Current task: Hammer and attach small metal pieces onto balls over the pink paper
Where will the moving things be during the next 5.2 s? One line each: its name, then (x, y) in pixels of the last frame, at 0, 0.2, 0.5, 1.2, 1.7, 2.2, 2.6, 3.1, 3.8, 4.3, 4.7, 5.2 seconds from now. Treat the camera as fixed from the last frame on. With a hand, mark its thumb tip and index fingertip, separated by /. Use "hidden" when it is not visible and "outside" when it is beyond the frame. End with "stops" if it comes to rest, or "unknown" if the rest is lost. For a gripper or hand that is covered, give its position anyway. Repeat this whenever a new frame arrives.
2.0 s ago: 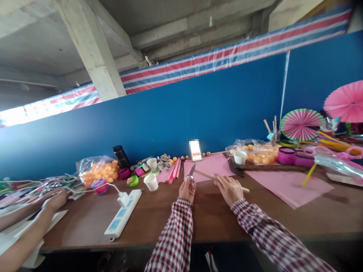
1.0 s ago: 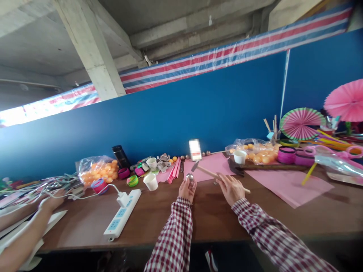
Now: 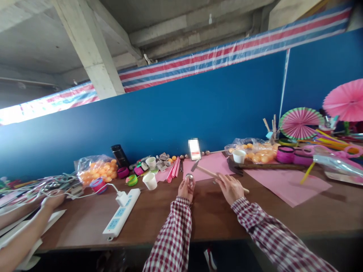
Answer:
wooden-handled hammer: (218, 178) (216, 179) (216, 180) (217, 179) (216, 178) (216, 180) (216, 180) (216, 180) (235, 179) stops
right hand: (218, 180)/(217, 175) (217, 181)/(216, 175) (217, 181)/(216, 176) (217, 180)/(216, 174) (217, 180)/(216, 175) (217, 181)/(215, 175) (217, 181)/(215, 175) (217, 181)/(215, 175) (231, 176)/(232, 176) (215, 183)/(216, 184) (215, 179)/(214, 180) (203, 179)/(202, 179)

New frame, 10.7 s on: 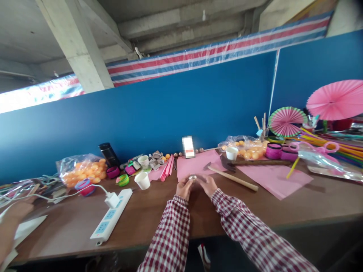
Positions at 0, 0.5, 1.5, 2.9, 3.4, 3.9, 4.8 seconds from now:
right hand: (196, 178)/(194, 175) (195, 180)/(194, 176) (193, 183)/(193, 176) (193, 183)/(193, 175) (194, 182)/(194, 174) (213, 167)/(211, 165) (209, 177)/(208, 180)

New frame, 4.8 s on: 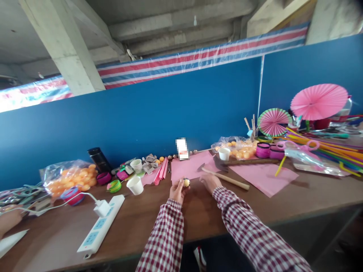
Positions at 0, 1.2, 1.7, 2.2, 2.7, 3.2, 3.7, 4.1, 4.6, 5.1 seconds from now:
left hand: (183, 180)/(185, 178) (184, 180)/(185, 178) (185, 180)/(185, 177) (187, 182)/(186, 177) (188, 183)/(186, 176) stops
right hand: (202, 179)/(202, 182) (198, 176)/(197, 178) (198, 176)/(199, 176) (194, 180)/(195, 180) (192, 182)/(192, 183) (192, 183)/(191, 183) (192, 183)/(191, 184) (192, 183)/(191, 184) (192, 183)/(192, 184) (192, 183)/(192, 180)

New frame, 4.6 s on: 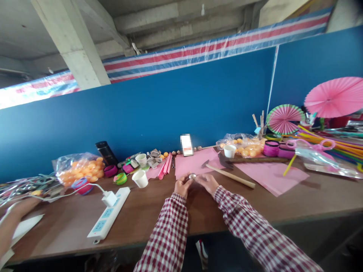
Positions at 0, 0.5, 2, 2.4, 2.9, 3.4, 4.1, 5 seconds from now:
left hand: (192, 179)/(190, 172) (192, 180)/(191, 172) (193, 180)/(191, 172) (193, 180)/(192, 173) (192, 178)/(192, 174) (193, 179)/(192, 176) (192, 178)/(192, 176) (185, 174)/(186, 171)
right hand: (196, 179)/(195, 180) (196, 179)/(196, 176) (196, 179)/(194, 175) (196, 178)/(194, 174) (197, 177)/(195, 174) (196, 179)/(195, 175) (194, 181)/(193, 176) (219, 172)/(219, 169)

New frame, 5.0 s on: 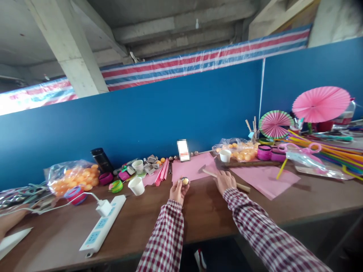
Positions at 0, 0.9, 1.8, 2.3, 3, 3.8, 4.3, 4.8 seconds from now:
wooden-handled hammer: (222, 179) (212, 176) (210, 178) stops
left hand: (181, 180)/(182, 177) (188, 184)/(183, 178) (187, 185)/(182, 178) (185, 183)/(182, 179) (184, 181)/(183, 179) (187, 184)/(181, 176) stops
right hand: (215, 178)/(215, 174) (209, 177)/(204, 168) (206, 179)/(202, 169) stops

